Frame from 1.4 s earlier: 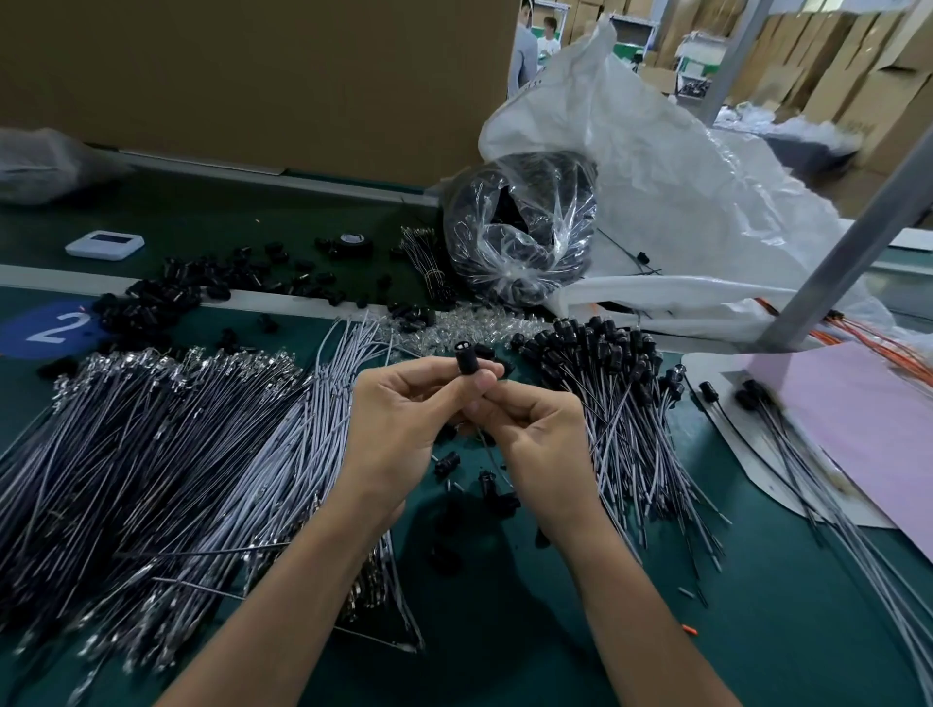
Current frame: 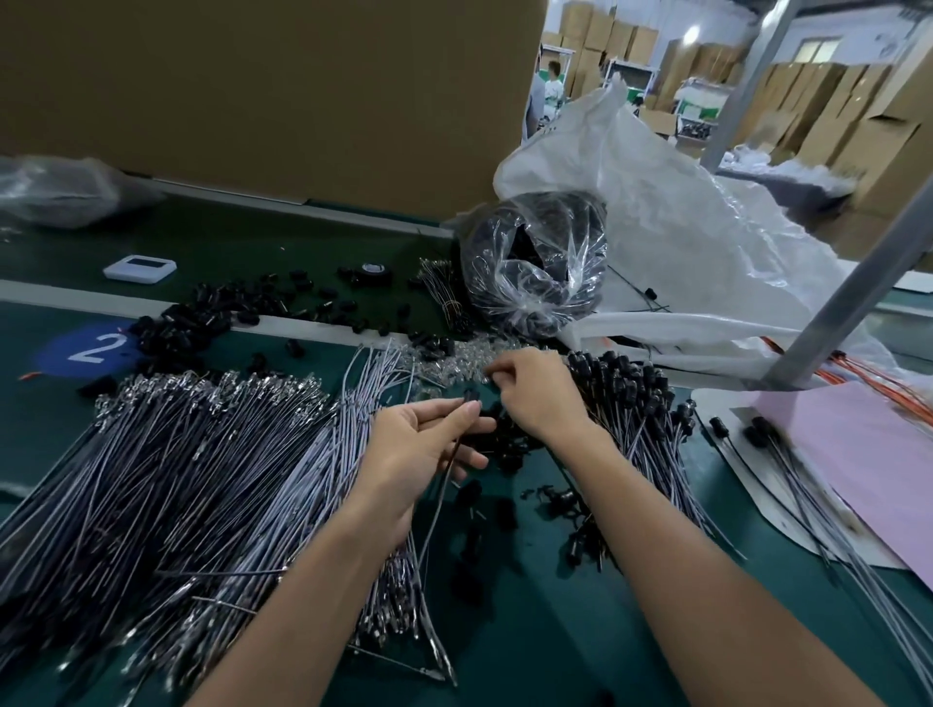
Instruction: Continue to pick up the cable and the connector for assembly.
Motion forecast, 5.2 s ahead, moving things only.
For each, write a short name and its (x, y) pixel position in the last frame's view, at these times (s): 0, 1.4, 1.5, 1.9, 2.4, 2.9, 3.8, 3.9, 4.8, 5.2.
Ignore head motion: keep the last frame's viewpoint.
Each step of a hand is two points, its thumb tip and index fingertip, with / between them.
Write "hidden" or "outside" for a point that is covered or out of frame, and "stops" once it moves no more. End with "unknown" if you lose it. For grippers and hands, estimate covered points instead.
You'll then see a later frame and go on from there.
black lamp socket with two wires: (471, 395) (499, 427) (499, 426) (500, 423) (501, 428) (503, 433) (489, 406) (489, 392) (490, 388) (481, 376)
small clear bulb: hidden (518, 418) (518, 417) (517, 415) (512, 424) (513, 432) (547, 396) (525, 418) hidden hidden
left hand: (478, 408)/(479, 406) (499, 441)/(505, 411) (499, 440)/(504, 412) (498, 432)/(504, 404) (494, 431)/(501, 404) (494, 440)/(501, 413) (493, 420)/(499, 392) (497, 411)/(499, 382) (496, 401)/(503, 378) (484, 391)/(485, 370)
right hand: (502, 374)/(484, 367) (526, 411)/(514, 407) (527, 408)/(515, 404) (526, 408)/(516, 399) (524, 422)/(508, 414) (524, 427)/(511, 423) (553, 399)/(547, 387) (535, 420)/(525, 406) (481, 423)/(476, 417) (476, 415)/(468, 409)

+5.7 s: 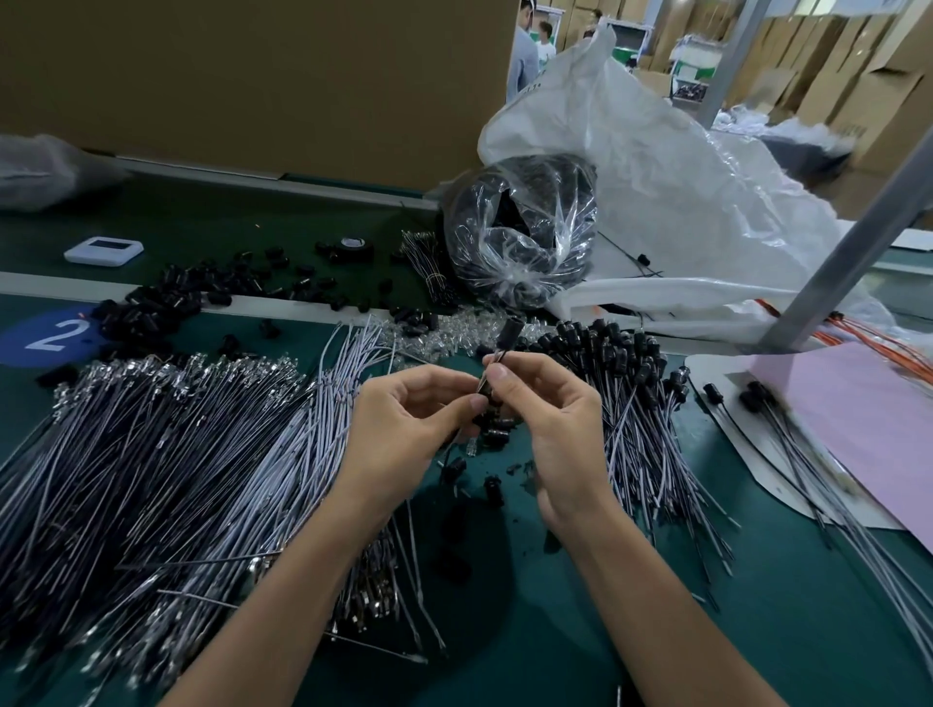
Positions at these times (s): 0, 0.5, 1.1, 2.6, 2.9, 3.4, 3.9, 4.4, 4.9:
black lamp socket with two wires: (507, 338) (484, 337) (459, 356) (402, 332) (430, 356) (453, 371) (474, 397) (480, 424) (488, 449)
left hand: (492, 403)/(486, 384) (468, 353)/(468, 343) (465, 368)/(475, 345) (408, 337)/(426, 338) (433, 366)/(435, 358) (450, 383)/(456, 368) (473, 409)/(492, 382) (474, 432)/(493, 413) (479, 454)/(495, 435)
right hand: (490, 374)/(488, 365) (480, 374)/(472, 366) (454, 396)/(443, 390) (540, 384)/(517, 370) (488, 441)/(460, 424) (481, 441)/(467, 430) (491, 401)/(491, 389) (498, 427)/(499, 419) (507, 448)/(502, 447)

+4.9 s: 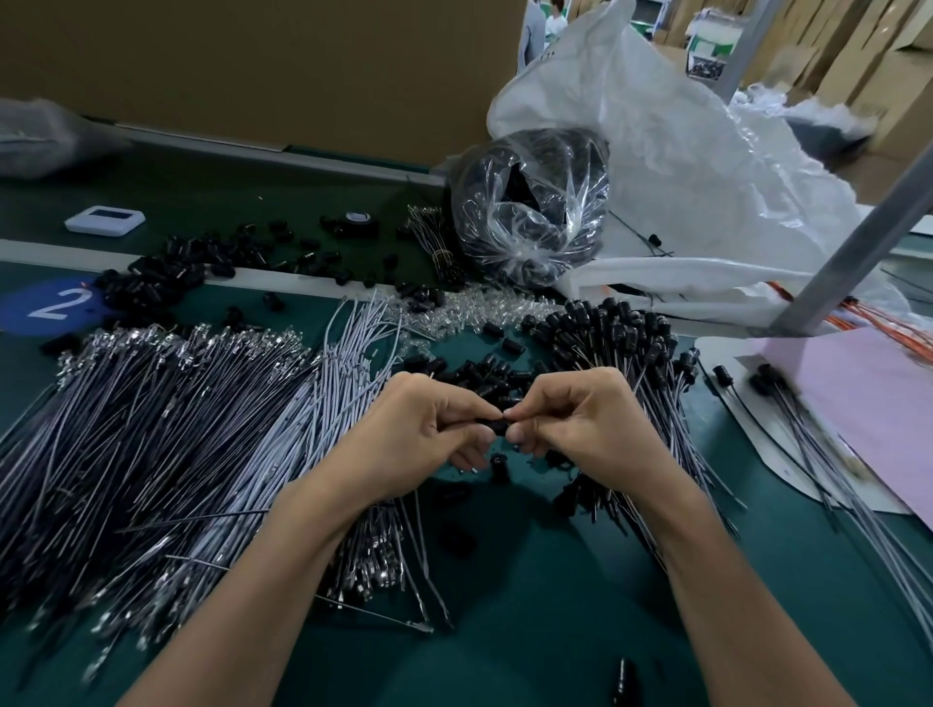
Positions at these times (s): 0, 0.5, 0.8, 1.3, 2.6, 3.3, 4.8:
black lamp socket with two wires: (494, 426) (497, 416) (570, 345) hidden hidden hidden hidden
light grey wire with metal terminal: hidden hidden hidden hidden hidden (560, 374) (527, 474)
dark wire with metal terminal: (208, 516) (208, 516) (208, 516) (208, 516) (208, 516) (294, 514) (531, 455)
left hand: (485, 430)/(502, 412) (499, 424)/(512, 408) (462, 325)/(513, 343) (426, 306)/(472, 336) (439, 400)/(411, 421) (328, 513)/(330, 477) (475, 452)/(512, 470)
right hand: (513, 425)/(509, 423) (501, 417)/(506, 408) (596, 336)/(574, 333) (731, 334)/(714, 317) (471, 389)/(469, 399) (595, 319)/(574, 323) (507, 371)/(483, 378)

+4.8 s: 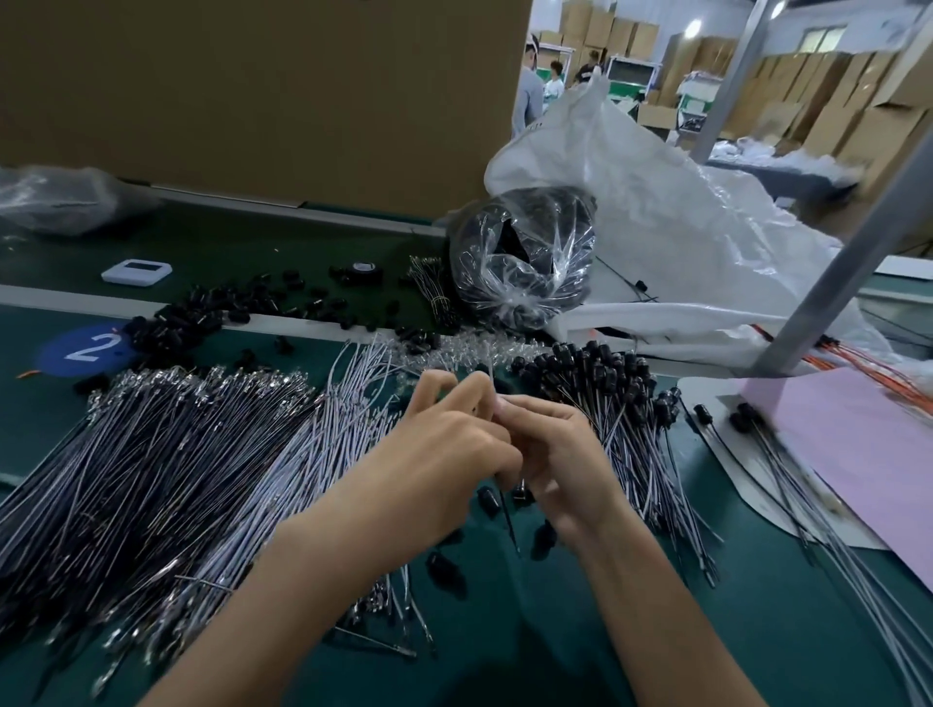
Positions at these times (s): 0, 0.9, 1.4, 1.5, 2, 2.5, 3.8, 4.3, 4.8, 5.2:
light grey wire with metal terminal: (504, 503) (540, 424) (535, 425) (527, 420) (488, 403) (489, 400) (489, 397) (496, 391) (482, 397) (494, 382)
dark wire with metal terminal: (499, 481) (538, 423) (532, 425) (523, 420) (477, 404) (477, 401) (481, 401) (481, 396) (473, 397) (459, 399)
black lamp socket: hidden hidden hidden hidden (443, 369) (453, 373) (460, 381) (460, 382) (469, 396) (480, 409)
left hand: (460, 483)/(492, 500) (431, 389)/(439, 382) (452, 419)/(449, 419) (462, 401)/(456, 400) (437, 368)/(449, 359) (447, 380)/(450, 366) (455, 388)/(465, 364) (457, 392)/(465, 366) (467, 397)/(465, 370) (483, 413)/(483, 390)
right hand: (486, 408)/(466, 414) (521, 388)/(527, 387) (509, 393)/(516, 394) (503, 401)/(509, 398) (479, 409)/(480, 410) (483, 409)/(485, 409) (487, 407)/(487, 404) (491, 398)/(488, 400) (480, 405)/(478, 404) (488, 404)/(495, 403)

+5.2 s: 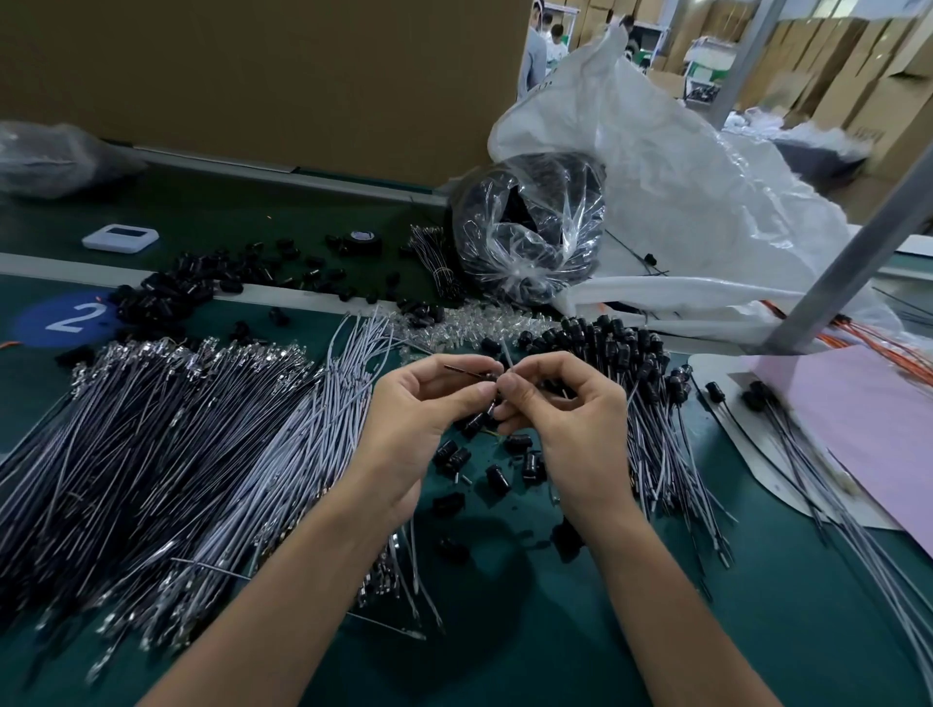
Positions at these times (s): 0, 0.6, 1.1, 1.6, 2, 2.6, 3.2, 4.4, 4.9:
light grey wire with metal terminal: (506, 357) (490, 374) (485, 371) (495, 375) (469, 370) (474, 349) (506, 472) (492, 445) (495, 452)
dark wire with metal terminal: (474, 375) (486, 374) (482, 371) (493, 375) (464, 370) (474, 345) (501, 464) (492, 450) (496, 457)
black lamp socket: (491, 385) (435, 350) (456, 356) (478, 367) (491, 380) (560, 345) (482, 380) (464, 370) (466, 373)
left hand: (495, 390)/(495, 365) (418, 345)/(420, 327) (440, 352)/(441, 332) (460, 357)/(457, 338) (479, 368)/(482, 355) (405, 348)/(397, 330) (500, 379)/(501, 371) (452, 341)/(454, 326) (464, 350)/(462, 332)
right hand: (500, 380)/(506, 379) (501, 384)/(503, 385) (495, 379)/(496, 386) (489, 382)/(496, 379) (482, 390)/(492, 366) (554, 351)/(549, 342) (477, 395)/(491, 340) (467, 399)/(453, 404) (468, 398)/(454, 394)

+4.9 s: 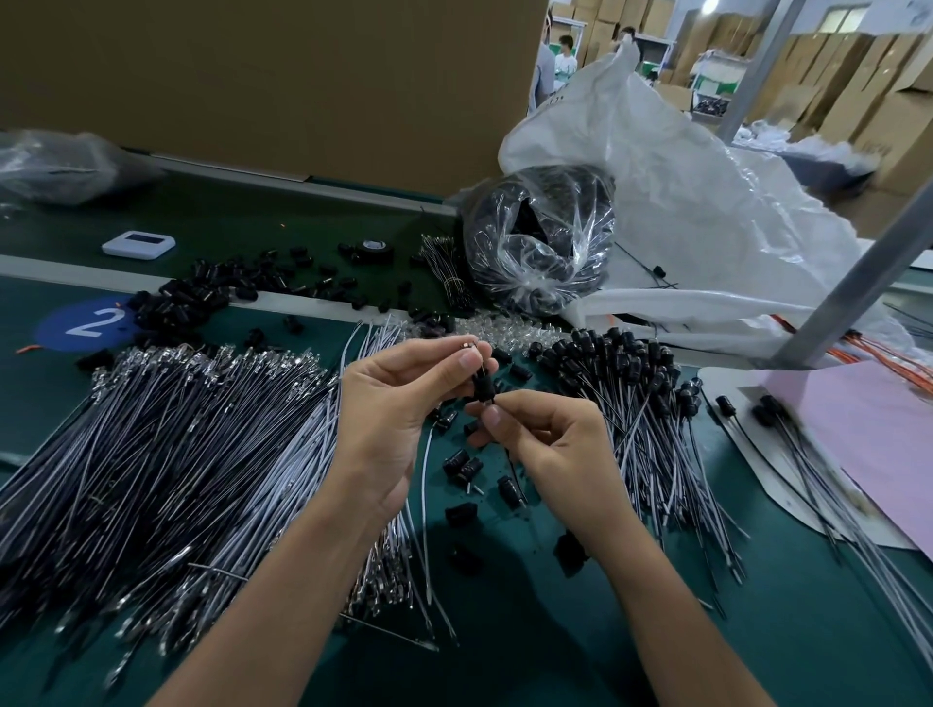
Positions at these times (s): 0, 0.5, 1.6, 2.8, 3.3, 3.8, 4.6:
light grey wire with metal terminal: (510, 464) (510, 466) (514, 445) (384, 436) (403, 476) (434, 464) (435, 467)
dark wire with metal terminal: (512, 469) (513, 471) (515, 449) (381, 440) (398, 481) (430, 468) (431, 473)
black lamp socket: (483, 385) (481, 387) (507, 365) (409, 325) (476, 374) (480, 376) (480, 384)
left hand: (482, 363)/(480, 344) (480, 361)/(480, 344) (516, 393)/(520, 363) (415, 342)/(430, 334) (474, 387)/(483, 382) (480, 389)/(485, 379) (482, 395)/(482, 379)
right hand: (482, 409)/(469, 406) (481, 411)/(472, 405) (501, 394)/(492, 391) (528, 342)/(512, 344) (495, 350)/(489, 348) (504, 351)/(496, 329) (501, 350)/(494, 344)

